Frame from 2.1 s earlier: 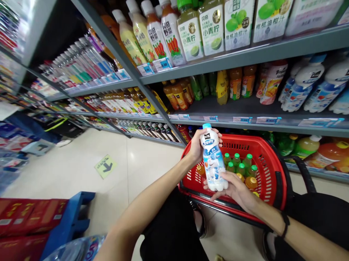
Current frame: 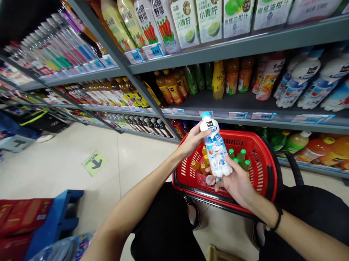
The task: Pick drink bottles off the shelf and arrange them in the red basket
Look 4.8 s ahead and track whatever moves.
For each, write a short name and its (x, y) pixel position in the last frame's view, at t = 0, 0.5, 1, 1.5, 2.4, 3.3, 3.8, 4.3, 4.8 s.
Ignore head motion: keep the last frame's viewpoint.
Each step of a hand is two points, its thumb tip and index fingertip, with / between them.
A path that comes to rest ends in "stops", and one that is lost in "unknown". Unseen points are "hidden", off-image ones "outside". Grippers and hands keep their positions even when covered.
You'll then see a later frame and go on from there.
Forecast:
white drink bottle with blue cap and label: (215, 146) (218, 149) (220, 152) (218, 151) (215, 151) (211, 141) (209, 149) (212, 145) (210, 149)
left hand: (213, 131)/(214, 123) (213, 130)/(216, 128) (217, 132)/(211, 130) (218, 136)/(202, 130) (212, 128)/(198, 134) (191, 114)/(205, 123) (200, 122)/(208, 129) (196, 120)/(209, 131) (198, 120)/(213, 126)
right hand: (224, 156)/(211, 160) (229, 154)/(211, 166) (231, 156)/(213, 178) (228, 158)/(212, 173) (226, 154)/(207, 179) (227, 163)/(224, 151) (211, 174)/(216, 149) (226, 160)/(231, 140) (216, 170)/(222, 150)

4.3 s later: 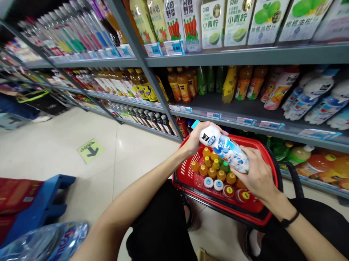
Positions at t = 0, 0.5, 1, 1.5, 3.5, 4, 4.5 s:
white drink bottle with blue cap and label: (222, 146) (219, 150) (220, 151) (223, 152) (226, 167) (218, 150) (223, 151)
left hand: (210, 120)/(220, 133) (212, 120)/(224, 129) (213, 119)/(224, 125) (217, 119)/(223, 129) (244, 153)/(237, 147) unknown
right hand: (233, 164)/(241, 145) (221, 172)/(229, 153) (228, 169)/(221, 165) (236, 162)/(222, 171) unknown

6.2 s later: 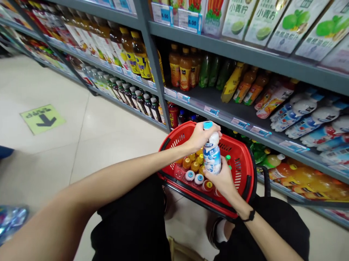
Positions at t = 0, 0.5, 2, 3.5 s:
white drink bottle with blue cap and label: (212, 151) (205, 148) (211, 145) (222, 145)
left hand: (219, 126)/(218, 130) (206, 113)/(209, 121) (206, 112)/(213, 121) (214, 115)/(216, 127)
right hand: (203, 170)/(213, 156) (223, 151)/(208, 156) (211, 162)/(223, 151) (233, 155)/(215, 164)

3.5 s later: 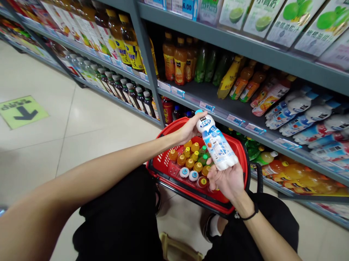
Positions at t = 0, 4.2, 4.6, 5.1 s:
white drink bottle with blue cap and label: (216, 142) (175, 173) stops
left hand: (209, 111)/(211, 123) (189, 163)/(185, 163) (169, 121)/(166, 122) (163, 131)/(159, 134)
right hand: (228, 153)/(209, 162) (210, 185)/(209, 185) (209, 186)/(210, 186) (206, 187)/(209, 185)

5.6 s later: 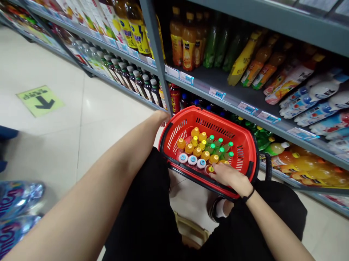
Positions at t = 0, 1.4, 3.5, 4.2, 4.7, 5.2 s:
yellow Schweppes +C bottle: (243, 59) (243, 59) (242, 63) (221, 126) (235, 136) (226, 132)
left hand: (174, 123)/(170, 123) (171, 127)/(169, 126) (253, 74)/(244, 63) (236, 133)/(226, 119) (247, 130)/(241, 117) (244, 132)/(233, 111)

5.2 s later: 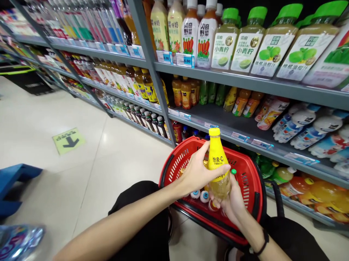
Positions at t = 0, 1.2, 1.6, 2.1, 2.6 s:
yellow Schweppes +C bottle: (218, 166) (210, 160) (208, 163) (205, 163) (210, 166)
left hand: (230, 167)/(221, 147) (209, 137)/(208, 141) (200, 133)/(202, 135) (198, 135)/(201, 140) (196, 135)/(184, 147)
right hand: (225, 169)/(210, 179) (225, 176)/(213, 173) (214, 187)/(226, 168) (218, 185)/(225, 171) (234, 170)/(216, 179)

